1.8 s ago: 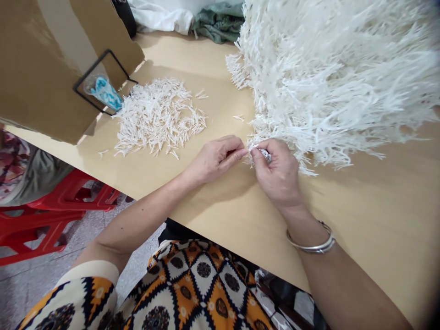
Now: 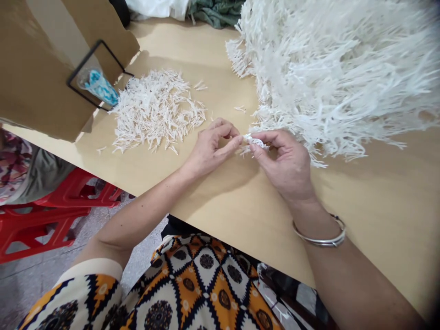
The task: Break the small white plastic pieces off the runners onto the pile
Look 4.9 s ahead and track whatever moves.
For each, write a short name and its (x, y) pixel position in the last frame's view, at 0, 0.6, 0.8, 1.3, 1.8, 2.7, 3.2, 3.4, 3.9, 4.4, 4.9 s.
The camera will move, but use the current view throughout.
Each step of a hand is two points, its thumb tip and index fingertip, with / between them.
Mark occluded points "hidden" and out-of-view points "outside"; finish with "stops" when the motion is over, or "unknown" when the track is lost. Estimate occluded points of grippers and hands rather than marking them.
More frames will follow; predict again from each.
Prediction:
white branched plastic runner: (254, 142) (259, 140) (259, 141) (271, 138) (258, 141) (252, 143) (253, 155) (249, 151) (247, 151) (265, 137) (252, 150)
left hand: (244, 138)/(238, 145) (254, 147)/(243, 152) (254, 149)/(241, 154) (253, 142)/(238, 145) (222, 117)/(203, 102) (249, 146)/(243, 141) (254, 154)/(246, 153) (253, 145)/(245, 147) (250, 149)/(244, 151) (250, 145)/(240, 147) (251, 140)/(244, 128)
right hand: (251, 146)/(252, 140) (255, 140)/(259, 142) (257, 141)/(259, 142) (270, 138)/(271, 134) (263, 139)/(266, 136) (248, 153)/(254, 138) (260, 146)/(258, 140) (253, 149)/(248, 135) (251, 153)/(245, 148) (269, 138)/(270, 142) (255, 146)/(252, 146)

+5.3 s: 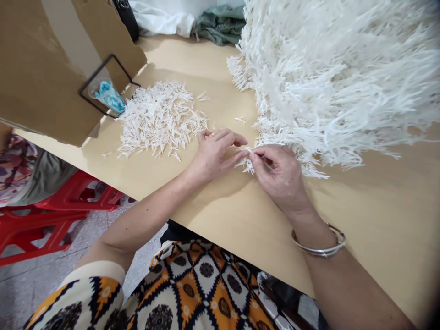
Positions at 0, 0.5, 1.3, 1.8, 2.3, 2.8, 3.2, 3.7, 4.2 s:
white branched plastic runner: (250, 159) (250, 157) (249, 159) (248, 161) (260, 150) (253, 152) (262, 153) (256, 149) (256, 154)
left hand: (252, 151)/(244, 145) (248, 153)/(237, 160) (248, 153)/(244, 151) (254, 149)/(240, 155) (210, 124)/(200, 108) (244, 148)/(237, 153) (258, 156)/(241, 160) (241, 143)/(240, 133) (254, 156)/(241, 159)
right hand: (251, 155)/(250, 160) (253, 154)/(254, 161) (251, 153)/(250, 159) (250, 155)/(251, 163) (266, 147)/(265, 151) (253, 152)/(256, 150) (259, 150)/(265, 156) (254, 151)/(257, 153) (252, 153)/(255, 156)

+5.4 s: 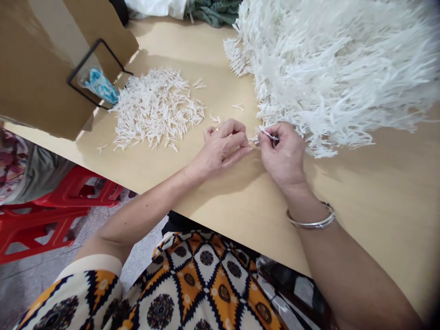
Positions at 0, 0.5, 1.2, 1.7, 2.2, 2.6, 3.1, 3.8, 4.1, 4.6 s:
white branched plastic runner: (264, 136) (256, 135) (251, 135) (247, 136) (248, 132) (255, 132) (255, 134) (259, 136) (268, 130) (260, 132)
left hand: (252, 144)/(242, 147) (251, 141)/(244, 134) (249, 136)/(243, 140) (244, 138)/(238, 139) (240, 136)/(235, 138) (228, 120)/(222, 122) (245, 141)/(245, 140) (250, 148)/(242, 151) (231, 128)/(224, 126) (250, 151)/(251, 139)
right hand: (257, 136)/(261, 140) (252, 141)/(255, 140) (252, 137)/(255, 139) (246, 136)/(250, 138) (244, 132)/(252, 141) (250, 130)/(256, 141) (251, 134)/(253, 140) (251, 130)/(256, 138) (260, 127)/(262, 137) (255, 132)/(257, 134)

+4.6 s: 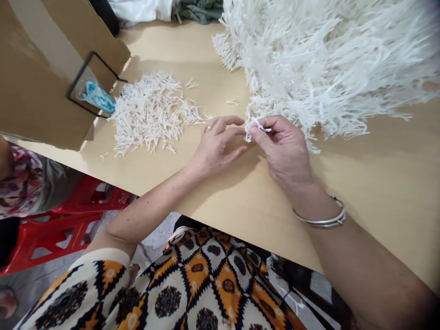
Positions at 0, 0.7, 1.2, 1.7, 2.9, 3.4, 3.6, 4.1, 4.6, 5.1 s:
white branched plastic runner: (254, 127) (255, 131) (268, 123) (266, 131) (247, 140) (256, 138) (255, 139) (254, 144) (253, 142) (257, 139)
left hand: (247, 148)/(247, 135) (249, 143)/(237, 149) (222, 118)/(213, 132) (212, 114)/(222, 105) (237, 128)/(232, 126) (234, 124)/(234, 120) (242, 133)/(241, 127) (243, 133)/(237, 134) (242, 132)/(235, 129) (241, 139)/(241, 128)
right hand: (249, 128)/(252, 130) (248, 129)/(255, 135) (262, 123)/(270, 125) (227, 153)/(225, 145) (240, 142)/(243, 125) (261, 127)/(252, 133) (259, 128)/(249, 136) (246, 136)/(248, 138) (244, 136)/(247, 137) (252, 129)/(254, 130)

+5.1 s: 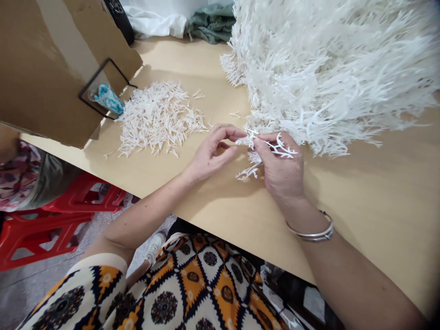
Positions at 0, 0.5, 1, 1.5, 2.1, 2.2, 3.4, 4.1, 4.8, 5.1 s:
white branched plastic runner: (258, 149) (256, 149) (256, 149) (261, 150) (263, 154) (263, 154) (263, 148) (270, 147) (261, 145) (261, 147)
left hand: (244, 148)/(244, 138) (247, 141)/(238, 145) (250, 149)/(244, 150) (249, 145)/(242, 148) (250, 152)/(236, 159) (249, 152)/(236, 159) (244, 145)/(239, 146) (222, 133)/(218, 129) (246, 143)/(236, 145) (246, 151)/(240, 139)
right hand: (254, 140)/(256, 141) (251, 142)/(255, 142) (258, 142)/(259, 135) (246, 149)/(259, 139) (248, 150)/(254, 145) (248, 150)/(253, 145) (249, 144)/(259, 138) (256, 139)/(265, 137) (247, 144)/(259, 133) (247, 144)/(251, 141)

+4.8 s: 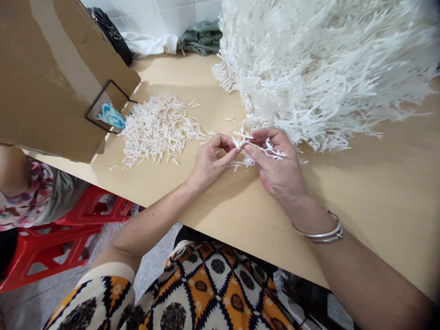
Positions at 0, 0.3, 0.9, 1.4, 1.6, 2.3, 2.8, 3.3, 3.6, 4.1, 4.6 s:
left hand: (242, 147)/(233, 149) (243, 154)/(236, 143) (248, 156)/(237, 160) (215, 138)/(210, 128) (243, 151)/(239, 143) (240, 151)/(235, 151) (247, 155)/(239, 158) (246, 156)/(236, 159) (242, 152)/(234, 155) (247, 150)/(240, 154) (250, 154)/(242, 163)
right hand: (243, 148)/(254, 136) (244, 148)/(247, 145) (255, 142)/(258, 142) (251, 141)/(259, 141) (249, 144)/(258, 142) (242, 149)/(248, 140) (247, 148)/(252, 148) (248, 146)/(254, 148) (246, 147)/(251, 145) (244, 148)/(250, 148) (241, 147)/(249, 147)

